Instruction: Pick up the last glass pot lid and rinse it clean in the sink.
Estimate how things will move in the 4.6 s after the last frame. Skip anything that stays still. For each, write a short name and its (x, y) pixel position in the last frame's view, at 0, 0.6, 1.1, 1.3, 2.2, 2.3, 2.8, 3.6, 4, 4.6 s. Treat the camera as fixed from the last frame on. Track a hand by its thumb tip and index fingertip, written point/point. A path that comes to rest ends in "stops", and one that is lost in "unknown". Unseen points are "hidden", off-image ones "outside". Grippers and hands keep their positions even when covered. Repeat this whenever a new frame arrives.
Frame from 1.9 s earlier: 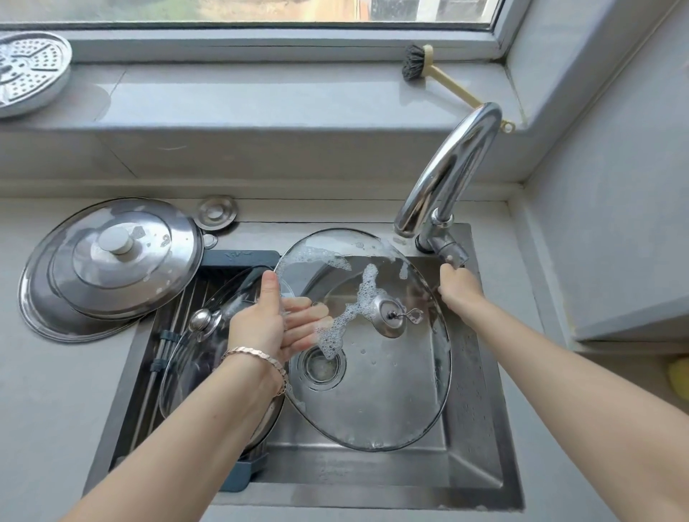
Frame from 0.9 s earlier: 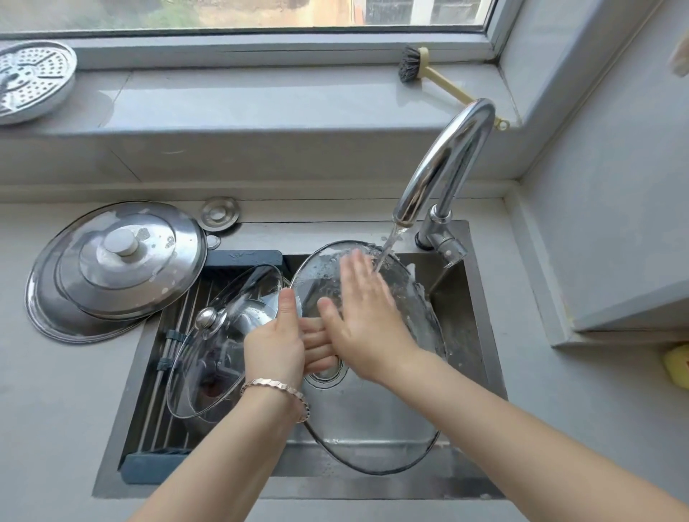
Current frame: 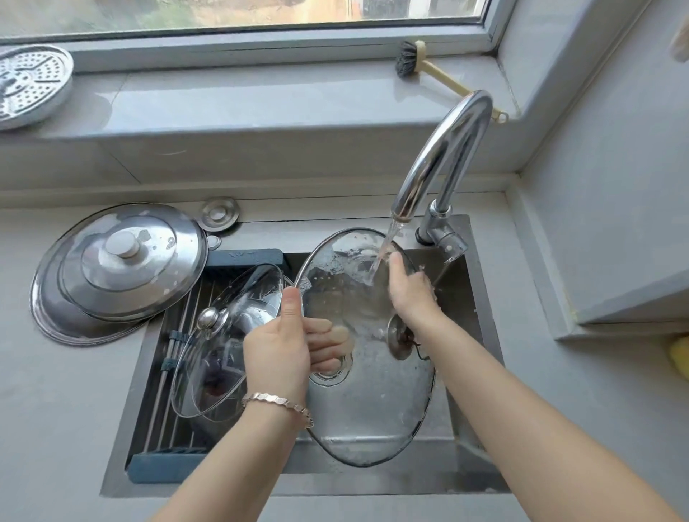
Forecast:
large glass pot lid with metal rim: (364, 347) (371, 341) (361, 311) (341, 298) (330, 304) (335, 310) (372, 367) (460, 380) (423, 373) (397, 355)
left hand: (292, 282)/(328, 324) (291, 276)/(329, 314) (266, 260)/(305, 287) (247, 255)/(297, 283) (224, 268)/(279, 294) (226, 271)/(279, 298) (304, 304)/(334, 331) (346, 363)/(346, 379) (315, 322)/(351, 341) (293, 321)/(333, 334)
right hand: (389, 255)/(413, 273) (337, 258)/(369, 232) (299, 294)/(303, 239) (321, 372)/(305, 326) (358, 328)/(397, 284) (388, 293)/(420, 278) (406, 342)/(415, 327) (504, 328)/(493, 327) (503, 351)/(497, 344) (386, 354)/(411, 295)

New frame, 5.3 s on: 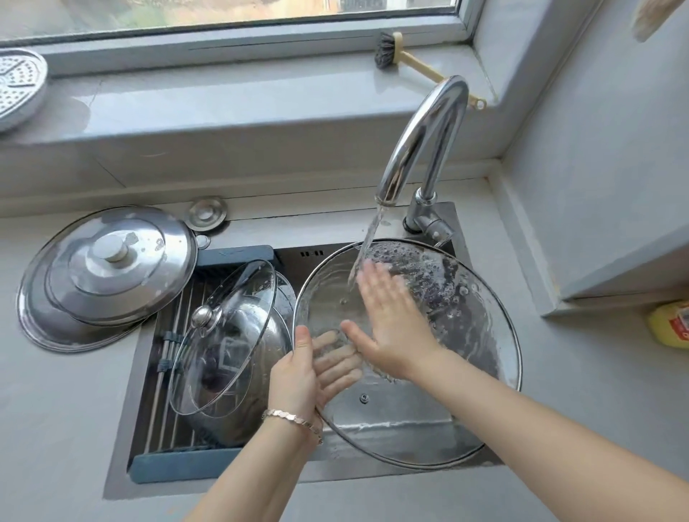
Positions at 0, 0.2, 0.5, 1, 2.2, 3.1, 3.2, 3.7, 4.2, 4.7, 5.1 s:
large glass pot lid with metal rim: (407, 353) (404, 353) (361, 343) (330, 336) (362, 292) (391, 309) (424, 328) (401, 347) (314, 299) (396, 292) (378, 291)
left hand: (306, 320)/(341, 336) (302, 322)/(338, 336) (286, 303)/(312, 319) (275, 267)/(291, 295) (281, 265)/(304, 273) (357, 293)/(373, 306) (337, 308)/(355, 314) (283, 295)/(315, 306) (228, 240)/(262, 254) (276, 284)/(299, 299) (290, 250)/(296, 275)
right hand: (345, 319)/(355, 266) (336, 311)/(350, 262) (360, 315)/(366, 279) (395, 337)/(385, 352) (453, 273)/(438, 282) (413, 315)/(409, 316) (438, 296)/(436, 296) (471, 320)/(471, 324) (393, 277)/(376, 290) (449, 215)/(484, 240) (459, 273)/(455, 296)

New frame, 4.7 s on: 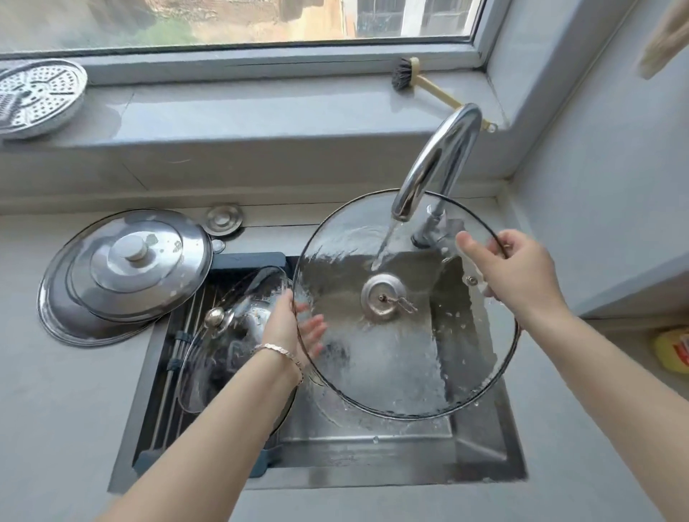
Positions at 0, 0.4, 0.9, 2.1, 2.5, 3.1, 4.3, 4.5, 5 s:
large glass pot lid with metal rim: (406, 303) (388, 301) (382, 323) (338, 348) (357, 343) (364, 351) (228, 335) stops
left hand: (290, 290)/(312, 306) (306, 258)/(311, 282) (406, 249)/(387, 266) (333, 278)/(315, 306) (341, 271)/(338, 307) (219, 375)/(228, 378) (120, 365)/(121, 359) (129, 359)/(129, 353) (107, 293)/(107, 307)
right hand: (461, 232)/(493, 257) (467, 288)/(462, 311) (416, 334)/(412, 342) (370, 325)/(361, 355) (392, 321)/(397, 351) (398, 330)/(407, 362) (172, 335)/(203, 309) (172, 329)/(196, 312) (155, 271)/(170, 274)

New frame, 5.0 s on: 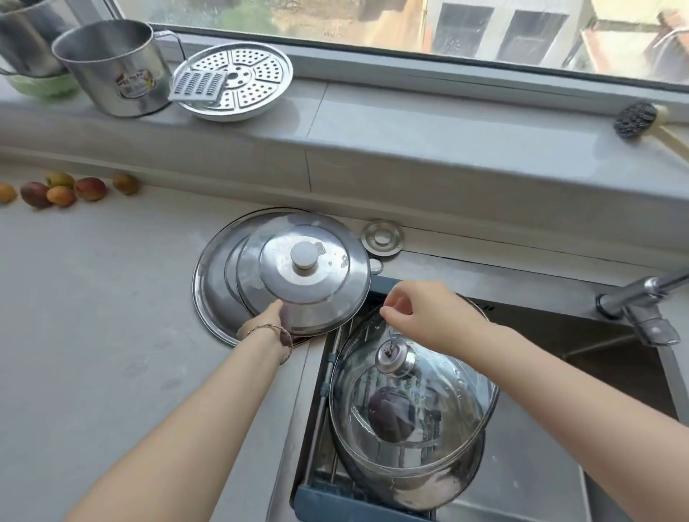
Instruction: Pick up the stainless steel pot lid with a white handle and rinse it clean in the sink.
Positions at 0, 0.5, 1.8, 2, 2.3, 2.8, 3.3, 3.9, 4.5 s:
stainless steel pot lid with white knob: (304, 271) (306, 247) (609, 416) (605, 408) (613, 415) (624, 423) (650, 425) (664, 426) (657, 416)
chrome faucet handle: (653, 327) (653, 327) (672, 329) (671, 327) (676, 332) outside outside stops
left hand: (279, 299)/(274, 313) (286, 253)/(289, 258) (611, 362)/(605, 375) (612, 357)/(599, 365) (610, 359)/(610, 371) (619, 355)/(612, 389) (614, 361)/(656, 412) (659, 379)/(651, 447) (626, 353)/(662, 421)
right hand: (380, 303)/(383, 306) (418, 314)/(409, 319) (663, 333)/(652, 351) (661, 336)/(649, 342) (664, 340)/(650, 350) (666, 328)/(658, 328) (652, 340)/(659, 303) (670, 299)/(634, 320) (644, 298)/(626, 280)

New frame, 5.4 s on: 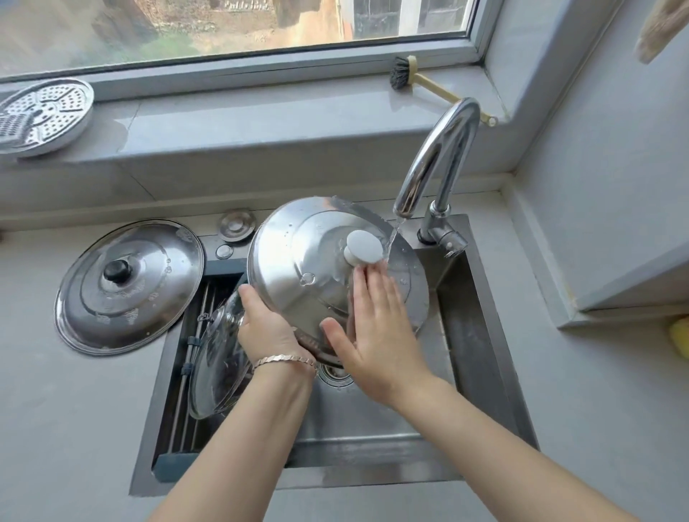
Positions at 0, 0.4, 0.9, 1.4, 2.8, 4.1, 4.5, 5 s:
stainless steel pot lid with white knob: (337, 282) (338, 280) (373, 321) (370, 305) (431, 317) (383, 309) (384, 330) (339, 296)
left hand: (247, 274)/(281, 282) (247, 271)/(279, 279) (282, 278)/(319, 301) (292, 274)/(323, 289) (339, 329)/(346, 356) (293, 284)/(314, 294) (310, 287)/(325, 299) (288, 268)/(301, 269)
right hand: (327, 319)/(360, 259) (359, 300)/(390, 253) (411, 243)/(413, 224) (312, 337)/(303, 297) (493, 308)/(490, 295) (338, 362)/(320, 315) (333, 342)/(325, 296) (395, 352)/(400, 313)

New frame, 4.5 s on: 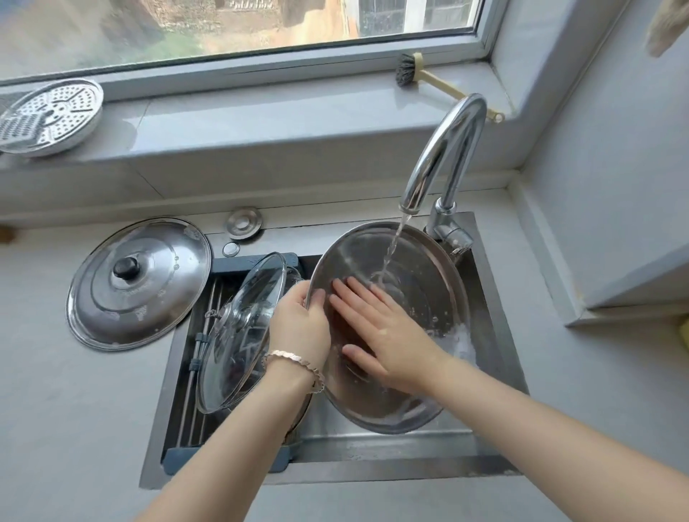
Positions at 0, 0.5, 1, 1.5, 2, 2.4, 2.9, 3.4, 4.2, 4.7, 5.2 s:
stainless steel pot lid with white knob: (390, 326) (345, 292) (413, 333) (399, 337) (386, 324) (374, 259) (361, 263) (379, 356) (399, 307) (391, 344) (429, 335)
left hand: (316, 284)/(331, 295) (294, 265)/(308, 265) (320, 285)/(319, 325) (312, 283)/(306, 325) (311, 271)/(306, 314) (317, 260)/(321, 248) (301, 252)/(309, 240) (303, 331)/(307, 305) (316, 289)/(324, 281) (323, 318)/(323, 325) (326, 327)/(338, 349)
right hand: (339, 338)/(331, 293) (401, 349)/(406, 310) (330, 292)/(349, 246) (384, 286)/(393, 245) (396, 282)/(411, 241) (333, 353)/(331, 327) (377, 380)/(350, 353) (442, 350)/(438, 357) (476, 288)/(464, 289) (389, 410)/(377, 375) (485, 274)/(469, 288)

